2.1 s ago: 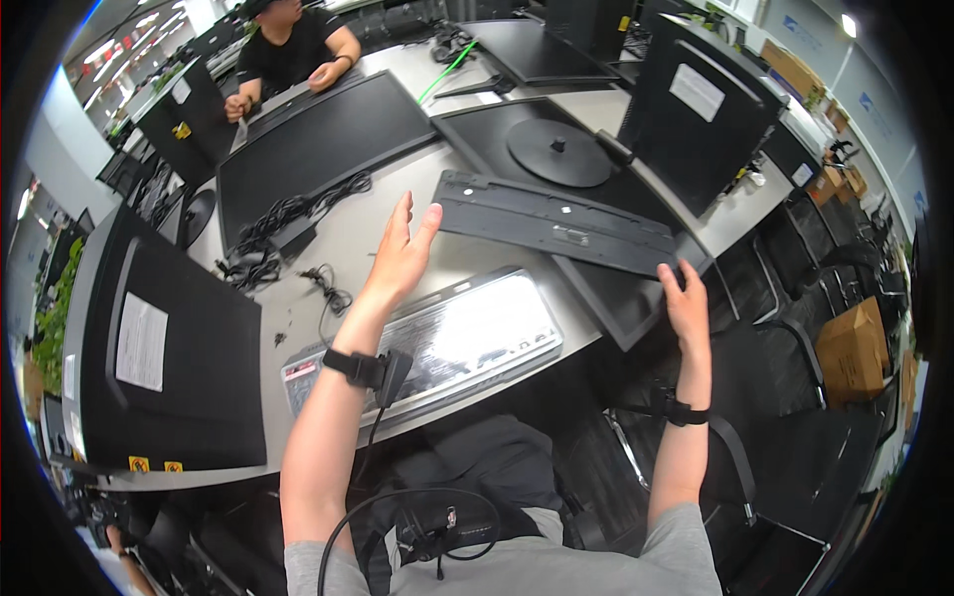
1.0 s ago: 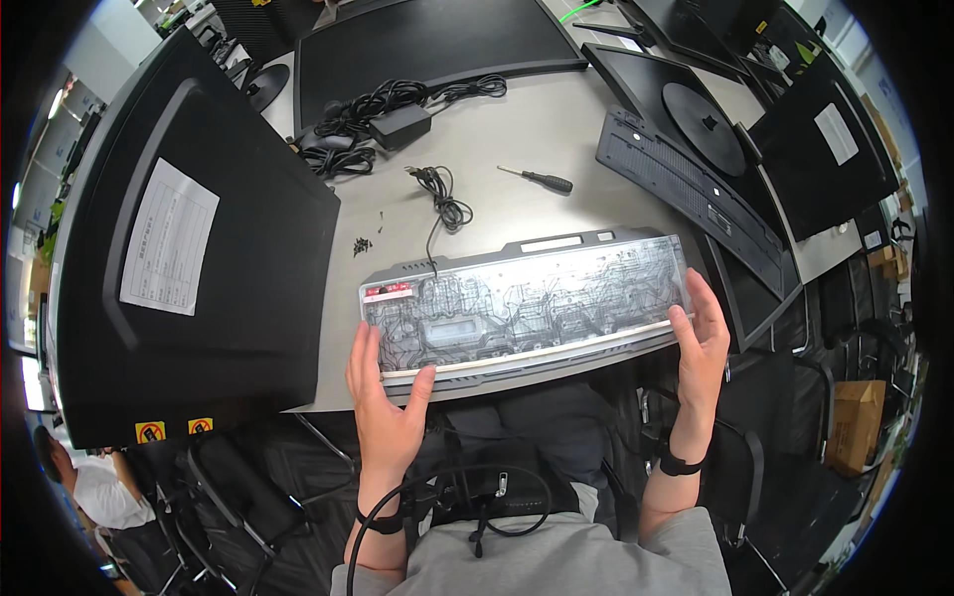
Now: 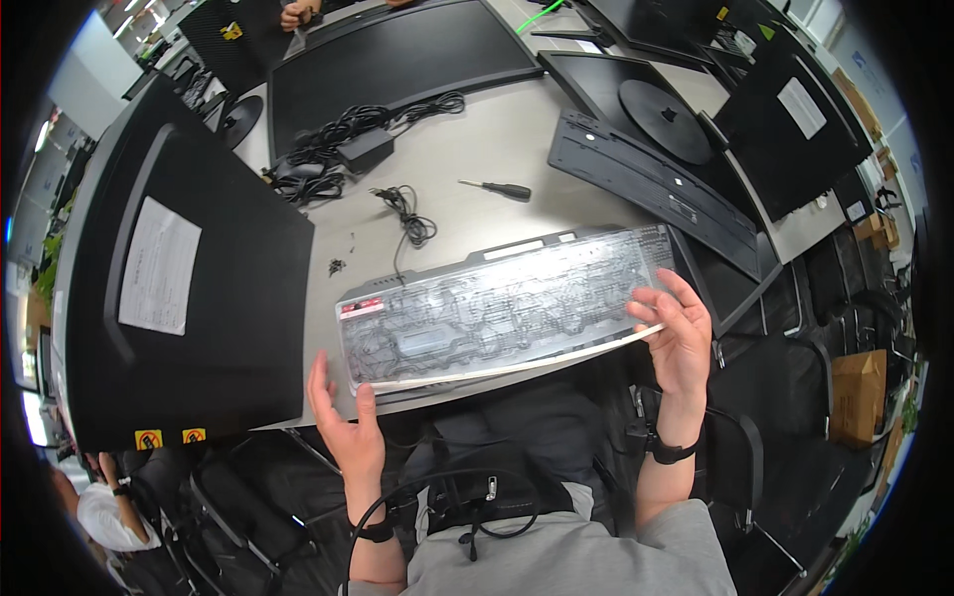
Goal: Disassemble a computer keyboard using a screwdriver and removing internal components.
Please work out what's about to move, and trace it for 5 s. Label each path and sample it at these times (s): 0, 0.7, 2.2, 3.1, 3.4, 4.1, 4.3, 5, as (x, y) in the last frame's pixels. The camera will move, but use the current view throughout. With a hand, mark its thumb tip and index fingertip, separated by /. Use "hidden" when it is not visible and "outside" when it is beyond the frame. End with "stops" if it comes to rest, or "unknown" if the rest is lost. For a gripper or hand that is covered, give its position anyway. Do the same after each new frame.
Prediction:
clear dotted plastic sheet with white edge strip: (504, 308) (511, 309) (483, 232) (137, 304) (171, 313) (174, 309) (171, 310) (171, 342)
left hand: (365, 382)/(321, 354) (373, 395)/(333, 368) (317, 342)/(314, 330) (277, 354)/(272, 331) (271, 366)/(271, 336) (276, 369)/(276, 338) (268, 366)/(269, 334) (252, 379)/(249, 343)
right hand: (664, 297)/(655, 270) (675, 303)/(667, 275) (723, 115)/(629, 152) (159, 372)/(107, 268) (246, 357)/(167, 245) (444, 316)/(427, 294) (483, 403)/(466, 383) (530, 439)/(516, 416)

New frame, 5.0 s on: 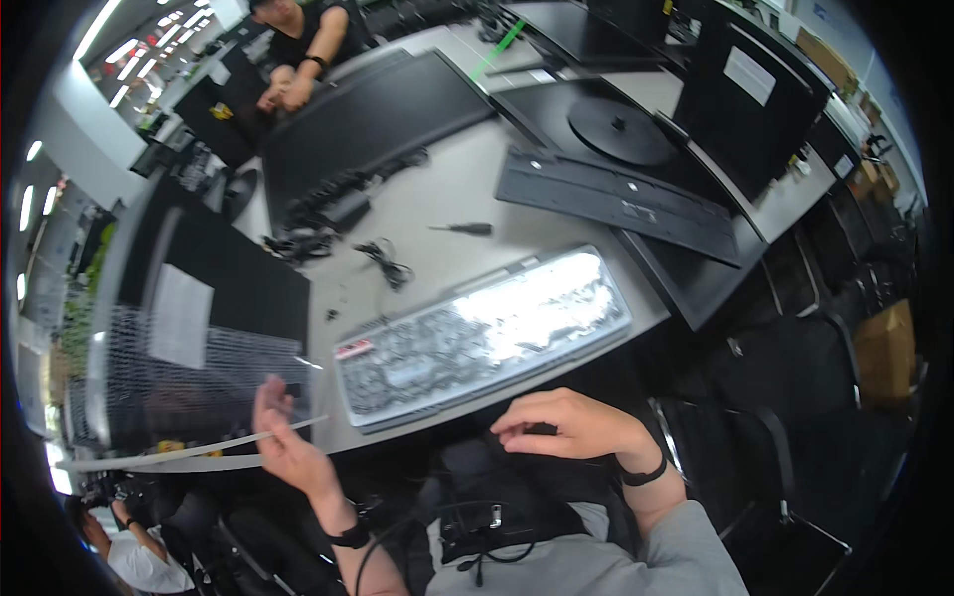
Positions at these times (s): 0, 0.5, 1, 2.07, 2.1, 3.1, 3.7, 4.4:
clear dotted plastic sheet with white edge strip: (194, 384) (231, 405) (230, 398) (219, 384) (219, 383) (204, 384) (199, 383) (180, 367)
left hand: (263, 412)/(261, 384) (244, 432)/(236, 402) (250, 426)/(245, 398) (260, 406)/(256, 379) (260, 405)/(256, 378) (275, 409)/(274, 381) (282, 405)/(280, 380) (288, 401)/(289, 374)
right hand: (511, 451)/(497, 432) (584, 336)/(605, 295) (584, 334)/(615, 291) (590, 285)/(587, 265) (588, 288)/(584, 266) (587, 323)/(592, 298) (582, 343)/(600, 301) (576, 350)/(585, 310)

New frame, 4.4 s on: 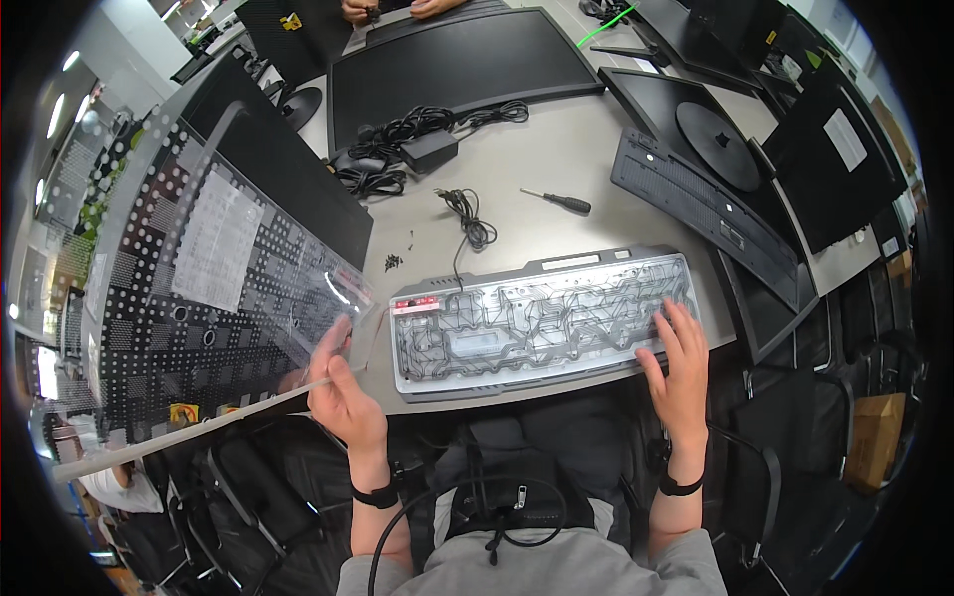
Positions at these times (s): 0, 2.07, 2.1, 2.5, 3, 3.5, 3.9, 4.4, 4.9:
clear dotted plastic sheet with white edge strip: (201, 298) (545, 322) (543, 322) (547, 323) (544, 326) (542, 324) (540, 326) (547, 320) (545, 318)
left hand: (330, 355)/(333, 323) (440, 384)/(395, 347) (441, 383)/(394, 346) (444, 387)/(400, 347) (445, 383)/(404, 346) (441, 386)/(404, 350) (439, 386)/(404, 350) (487, 380)/(460, 323) (501, 373)/(483, 315)
right hand: (640, 353)/(659, 315) (698, 314)/(697, 292) (698, 314)/(698, 291) (702, 313)/(705, 288) (691, 313)/(699, 289) (680, 315)/(697, 295) (633, 334)/(650, 298) (569, 348)/(581, 295) (551, 351)/(556, 293)

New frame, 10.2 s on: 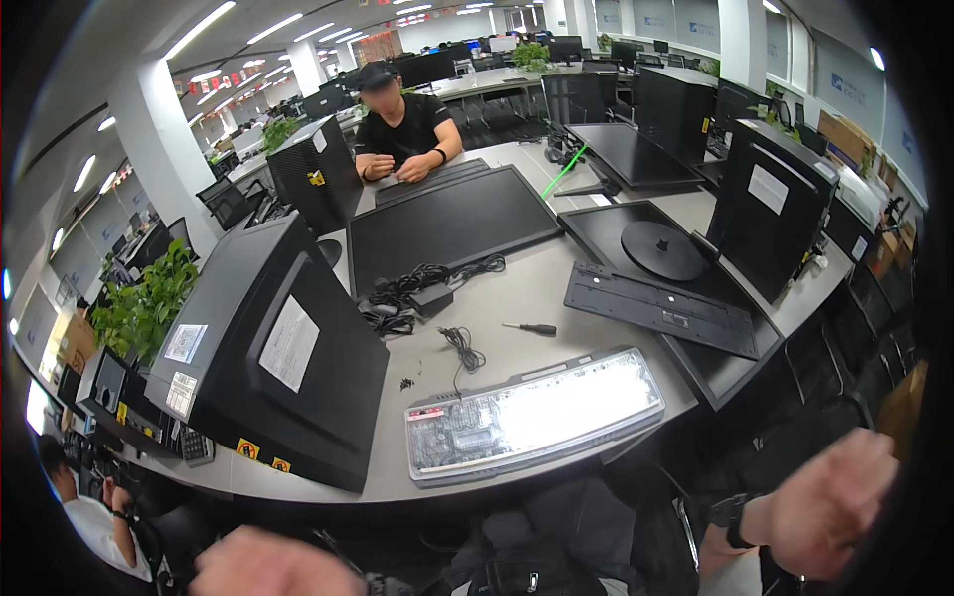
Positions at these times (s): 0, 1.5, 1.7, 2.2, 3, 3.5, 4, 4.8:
left hand: outside (407, 466)/(403, 463) (407, 467)/(402, 466) (406, 461)/(401, 459) (411, 469)/(395, 438) (457, 492)/(437, 418) (451, 491)/(440, 430) (454, 487)/(444, 431)

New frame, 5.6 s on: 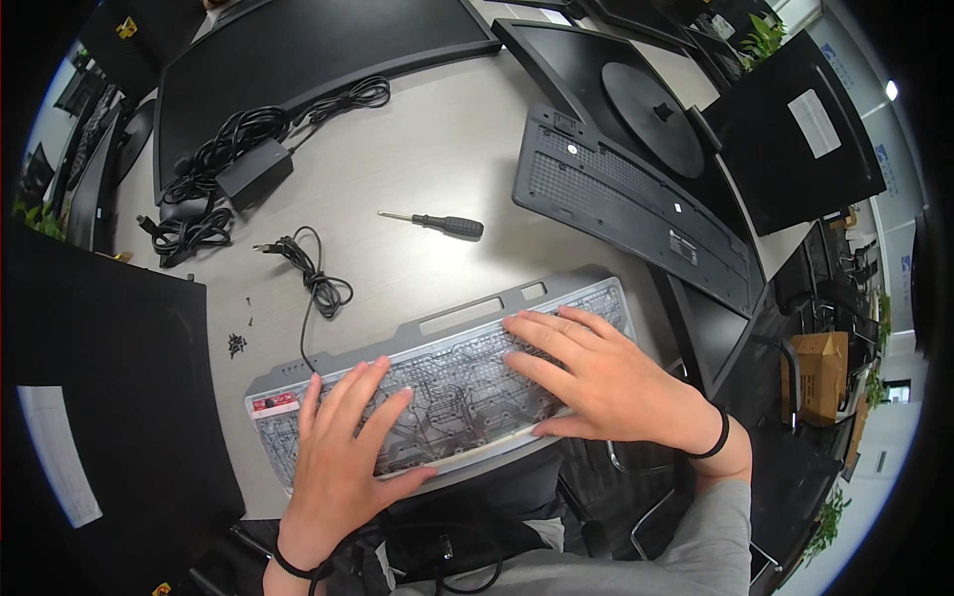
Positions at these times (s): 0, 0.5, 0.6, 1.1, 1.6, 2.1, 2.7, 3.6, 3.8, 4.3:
left hand: (422, 476)/(406, 399) (424, 472)/(400, 402) (414, 479)/(381, 414) (363, 484)/(321, 444) (354, 478)/(310, 440) (333, 490)/(300, 448) (245, 486)/(220, 433) (221, 484)/(210, 438) (215, 479)/(209, 438) (234, 468)/(229, 434)
right hand: (544, 429)/(512, 361) (539, 423)/(509, 353) (539, 424)/(515, 354) (533, 448)/(529, 388) (528, 449)/(528, 387) (658, 420)/(689, 371) (542, 455)/(547, 440) (533, 451)/(527, 446) (526, 451)/(523, 440) (557, 436)/(557, 439)

